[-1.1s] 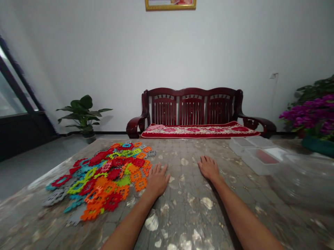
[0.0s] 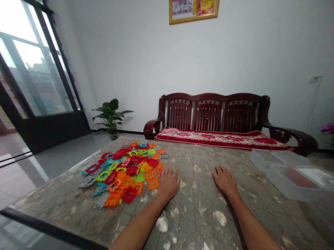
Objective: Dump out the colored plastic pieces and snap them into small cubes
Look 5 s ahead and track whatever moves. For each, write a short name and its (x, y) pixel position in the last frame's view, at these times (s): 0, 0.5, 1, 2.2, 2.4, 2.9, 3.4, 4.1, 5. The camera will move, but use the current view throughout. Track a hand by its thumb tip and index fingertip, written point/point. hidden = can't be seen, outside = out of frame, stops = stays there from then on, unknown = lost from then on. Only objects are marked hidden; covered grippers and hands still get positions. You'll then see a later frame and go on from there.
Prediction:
orange square window piece: hidden hidden hidden (170, 197) (170, 197) (169, 199) (194, 193) (206, 192) (206, 192)
red square window piece: hidden hidden hidden (157, 202) (157, 202) (155, 202) (168, 187) (184, 168) (184, 168)
solid lime square piece: hidden hidden hidden (170, 172) (170, 172) (170, 172) (170, 172) (201, 169) (204, 168)
left hand: (178, 178)/(177, 170) (179, 181)/(179, 173) (157, 160)/(153, 154) (165, 152)/(162, 149) (175, 157)/(175, 155) (174, 195)/(175, 169) (194, 189)/(192, 174) (187, 159)/(184, 158) (200, 163)/(202, 158)
right hand: (214, 173)/(216, 168) (216, 174)/(217, 169) (216, 174)/(217, 170) (216, 173)/(216, 169) (215, 173)/(216, 169) (213, 172)/(214, 167) (203, 174)/(200, 171) (206, 171)/(203, 167) (207, 170)/(205, 166)

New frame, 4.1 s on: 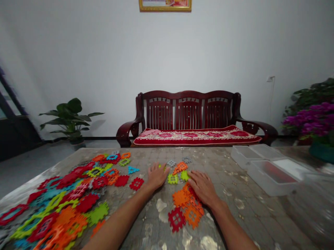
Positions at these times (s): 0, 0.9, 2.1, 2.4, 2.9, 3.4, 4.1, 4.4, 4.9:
orange square window piece: (193, 216) (193, 216) (193, 216) (193, 216) (189, 212) (194, 202) (197, 195) (178, 172) hidden
solid lime square piece: (185, 176) (188, 175) (196, 174) (186, 170) (181, 176) (181, 176) (181, 176) hidden hidden
left hand: (168, 168)/(165, 165) (184, 169)/(185, 162) (180, 189)/(183, 189) (179, 172)/(176, 163) (194, 222)/(190, 207) (195, 209)/(195, 195) (198, 208)/(195, 190) (180, 174)/(176, 168) (165, 165)/(163, 161)
right hand: (190, 180)/(187, 174) (191, 178)/(189, 172) (194, 177)/(196, 169) (191, 170)/(190, 166) (202, 171)/(199, 170) (203, 173)/(200, 169) (207, 171)/(202, 170) (203, 171)/(199, 170) (202, 171)/(197, 171)

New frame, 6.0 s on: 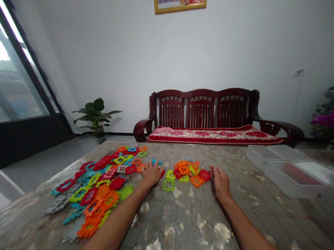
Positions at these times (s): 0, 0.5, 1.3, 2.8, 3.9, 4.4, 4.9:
heap of colored plastic pieces: (99, 186) (100, 185) (121, 182) (151, 179) (180, 176) (177, 175) (177, 175)
solid gray square piece: (75, 230) (75, 230) (75, 230) (75, 230) (75, 230) (89, 221) (98, 216)
left hand: (162, 168)/(158, 163) (142, 170)/(141, 163) (137, 180)/(137, 175) (161, 188)/(162, 178) (172, 175)/(174, 169) (117, 213)/(123, 192) (90, 226)/(103, 209)
right hand: (214, 168)/(209, 167) (215, 168)/(210, 168) (161, 227)/(161, 189) (162, 174)/(159, 168) (197, 172)/(197, 162) (194, 172)/(191, 173) (170, 221)/(162, 212)

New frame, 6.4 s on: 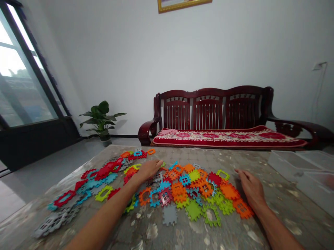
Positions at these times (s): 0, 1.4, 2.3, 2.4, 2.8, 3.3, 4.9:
heap of colored plastic pieces: (185, 189) hidden (172, 193) (172, 194) (174, 193) (175, 192) (191, 192)
right hand: (240, 172)/(235, 171) (236, 172)/(231, 172) (154, 176)/(158, 167) (150, 178)/(155, 170) (148, 181)/(151, 176) (147, 178)/(149, 175) (213, 163)/(209, 167)

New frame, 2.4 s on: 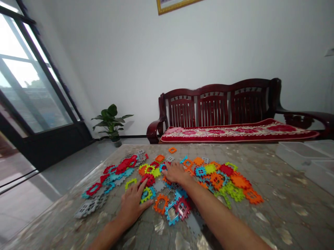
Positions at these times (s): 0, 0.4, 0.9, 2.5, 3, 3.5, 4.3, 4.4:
heap of colored plastic pieces: (184, 184) (186, 184) (187, 183) (201, 183) (204, 185) (202, 186) (199, 187) (199, 187)
left hand: (149, 199)/(146, 181) (157, 192)/(153, 177) (160, 190)/(154, 173) (183, 156)/(185, 154) (177, 151)/(174, 148) (185, 159)/(186, 160) (177, 164)/(175, 158) (178, 164)/(178, 158)
right hand: (163, 171)/(166, 165) (162, 173)/(163, 170) (161, 171)/(161, 169) (221, 156)/(217, 160) (259, 164)/(251, 166) (257, 166)/(249, 168) stops

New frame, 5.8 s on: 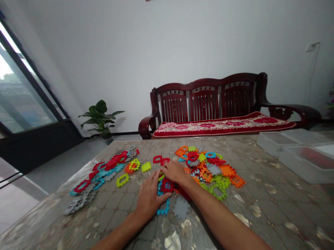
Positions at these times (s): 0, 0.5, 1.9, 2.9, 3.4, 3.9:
heap of colored plastic pieces: (190, 177) (196, 173) (202, 170) (197, 173) stops
solid gray square piece: (181, 207) (181, 207) (187, 195) hidden hidden hidden
left hand: (168, 193)/(161, 171) (179, 169)/(179, 156) (189, 200)/(185, 171) (165, 200)/(163, 175) (173, 176)/(172, 171) (177, 153)/(175, 149)
right hand: (162, 167)/(163, 172) (178, 152)/(176, 155) (185, 171)/(184, 172) (216, 153)/(215, 151) (211, 160)/(208, 156) (214, 150)/(210, 149)

